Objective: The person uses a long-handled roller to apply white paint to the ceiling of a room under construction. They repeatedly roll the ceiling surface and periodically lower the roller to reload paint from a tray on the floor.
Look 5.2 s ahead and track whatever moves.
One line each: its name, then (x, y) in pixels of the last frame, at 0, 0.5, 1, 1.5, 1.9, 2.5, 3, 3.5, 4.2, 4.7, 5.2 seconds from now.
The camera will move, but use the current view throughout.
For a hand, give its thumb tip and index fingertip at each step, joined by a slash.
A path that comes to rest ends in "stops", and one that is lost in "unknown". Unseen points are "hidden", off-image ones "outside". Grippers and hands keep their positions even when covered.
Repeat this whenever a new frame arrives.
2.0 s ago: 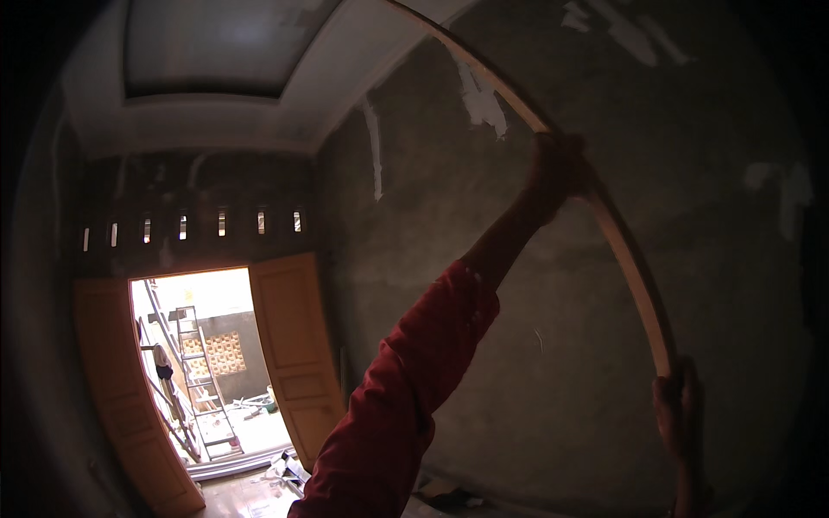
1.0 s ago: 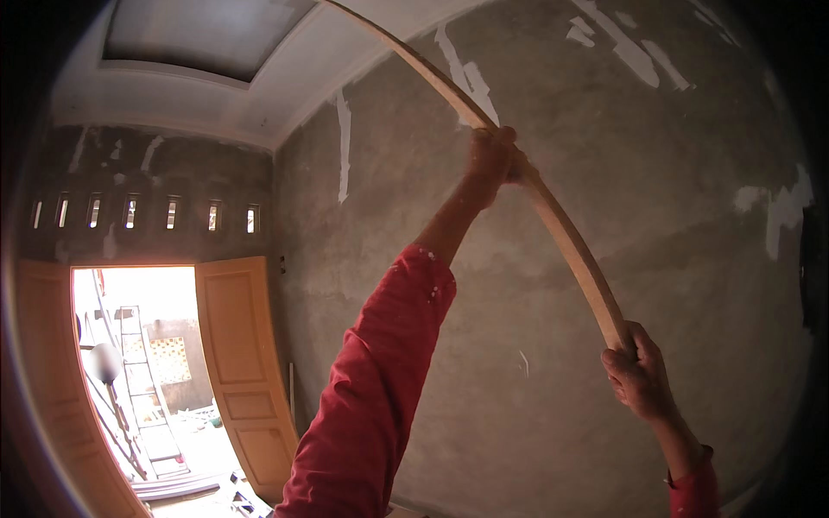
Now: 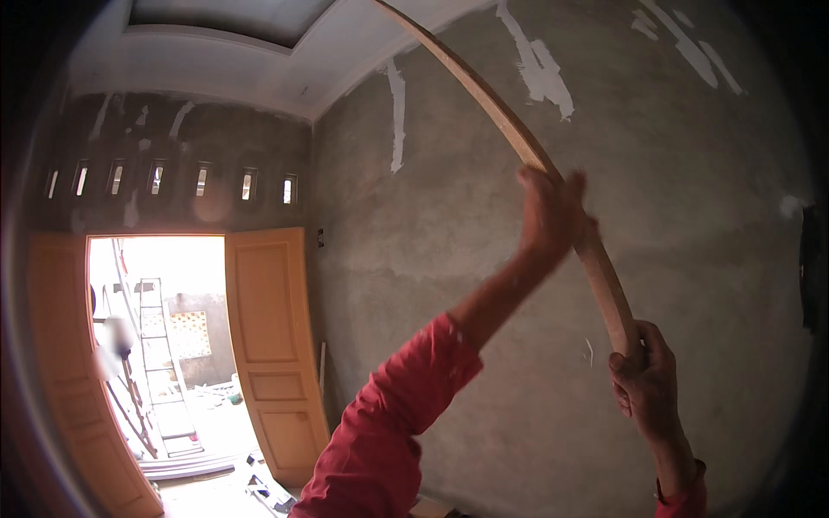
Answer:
paint roller on long wooden pole: (521, 140) (379, 179) (342, 175) (333, 165) (382, 153) (626, 94) (743, 109) hidden (772, 148) hidden hidden
left hand: (564, 158)/(542, 166) (430, 198)/(415, 195) (386, 180)/(380, 181) (373, 163)/(374, 165) (433, 162)/(424, 164) (677, 140)/(647, 136) (776, 166)/(752, 154) unknown
right hand: (607, 354)/(615, 337) (436, 318)/(455, 303) (387, 272)/(403, 262) (376, 247)/(390, 239) (444, 269)/(462, 255) (730, 294)/(729, 264) unknown

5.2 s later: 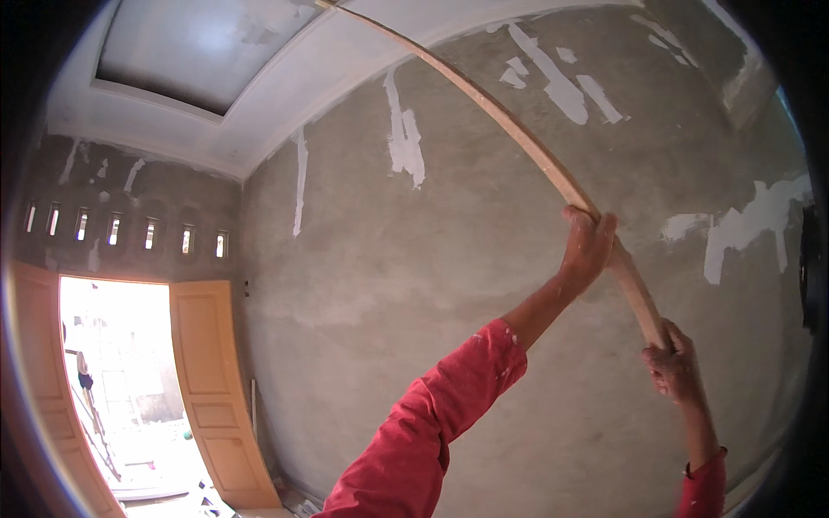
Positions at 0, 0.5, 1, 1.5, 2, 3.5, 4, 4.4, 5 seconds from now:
paint roller on long wooden pole: (554, 174) (587, 152) (529, 135) (424, 155) (544, 147) (348, 162) (520, 176) (529, 169) (488, 174)
left hand: (606, 213)/(583, 209) (642, 186)/(620, 189) (582, 163)/(565, 169) (471, 171)/(471, 179) (601, 182)/(575, 190) (398, 180)/(396, 184) (576, 222)/(552, 223) (581, 214)/(558, 218) (526, 199)/(515, 206)
right hand: (647, 352)/(647, 330) (689, 347)/(691, 324) (649, 315)/(646, 291) (534, 308)/(538, 288) (657, 368)/(657, 340) (447, 342)/(458, 327) (613, 415)/(609, 392) (623, 395)/(616, 378) (580, 356)/(577, 343)

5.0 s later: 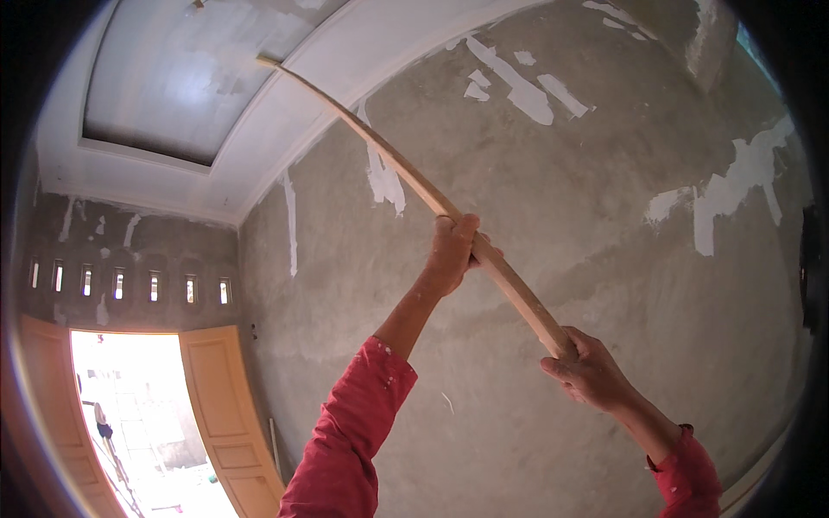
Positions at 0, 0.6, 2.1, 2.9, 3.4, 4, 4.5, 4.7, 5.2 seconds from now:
paint roller on long wooden pole: (434, 199) (497, 182) (433, 208) (337, 212) (272, 242) (313, 246) (480, 143) (525, 123) (360, 145)
left hand: (478, 215)/(471, 224) (550, 208)/(535, 216) (493, 244)/(477, 250) (395, 233)/(391, 239) (312, 244)/(315, 245) (352, 251)/(356, 255) (561, 168)/(538, 193) (631, 161)/(592, 188) (440, 172)/(433, 193)
right hand: (546, 360)/(548, 347) (621, 358)/(619, 336) (559, 455)/(570, 420) (467, 431)/(479, 396) (340, 369)/(358, 356) (405, 411)/(420, 387) (661, 455)/(656, 404) (701, 462)/(693, 413) (573, 497)/(576, 437)

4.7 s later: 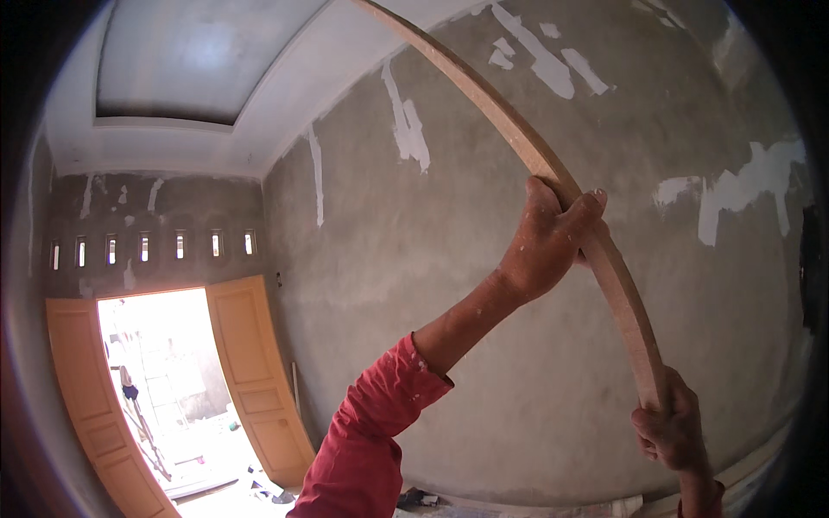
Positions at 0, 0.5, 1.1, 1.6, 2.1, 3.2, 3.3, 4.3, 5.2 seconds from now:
paint roller on long wooden pole: (530, 148) (411, 157) (299, 191) (308, 169) (424, 121) (256, 213) (252, 215) (328, 196) (288, 212)
left hand: (597, 190)/(573, 198) (467, 181)/(461, 188) (341, 190)/(345, 191) (350, 167)/(354, 171) (490, 143)/(494, 161) (287, 213)/(308, 212) (283, 210)/(301, 209) (365, 200)/(375, 204) (313, 200)/(321, 202)
right hand: (639, 412)/(640, 374) (537, 404)/(545, 367) (374, 328)/(386, 310) (400, 320)/(413, 297) (589, 428)/(605, 374) (330, 376)/(372, 350) (318, 352)/(352, 330) (408, 331)/(424, 311) (337, 282)/(351, 283)

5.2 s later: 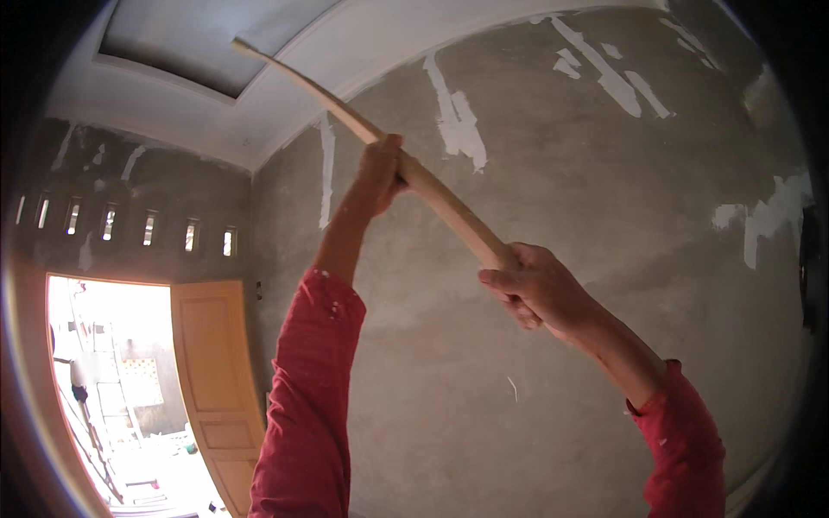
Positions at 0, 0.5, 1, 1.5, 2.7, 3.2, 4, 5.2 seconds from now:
paint roller on long wooden pole: (368, 132) (422, 139) (641, 145) (743, 148) hidden hidden hidden hidden
left hand: (399, 137)/(404, 149) (457, 145)/(458, 157) (678, 171)/(656, 187) (775, 192)/(760, 200) unknown
right hand: (485, 275)/(508, 281) (547, 300)/(556, 299) (730, 362)/(723, 353) unknown

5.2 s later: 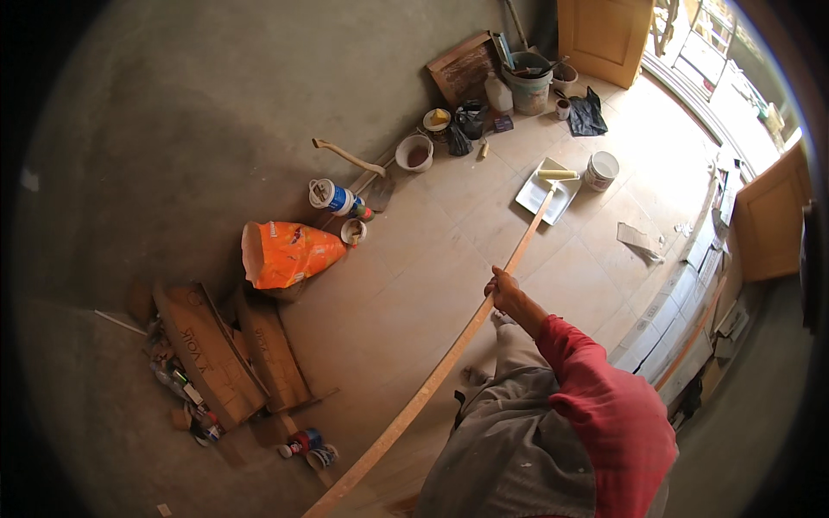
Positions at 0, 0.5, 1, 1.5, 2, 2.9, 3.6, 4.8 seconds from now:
paint roller on long wooden pole: (477, 321) (499, 319) (483, 367) hidden hidden (536, 388) (593, 365) (525, 347)
white paint tray: (548, 190) (541, 187) (463, 205) (426, 263) (376, 336) (378, 391) (408, 402) (378, 399)
right hand: (494, 266)/(498, 273) (499, 266)/(503, 272) (474, 319)/(479, 325) (424, 387)/(432, 390) (420, 438)/(430, 441) (495, 404)/(500, 396) (558, 386)/(565, 380) (482, 376)/(482, 368)

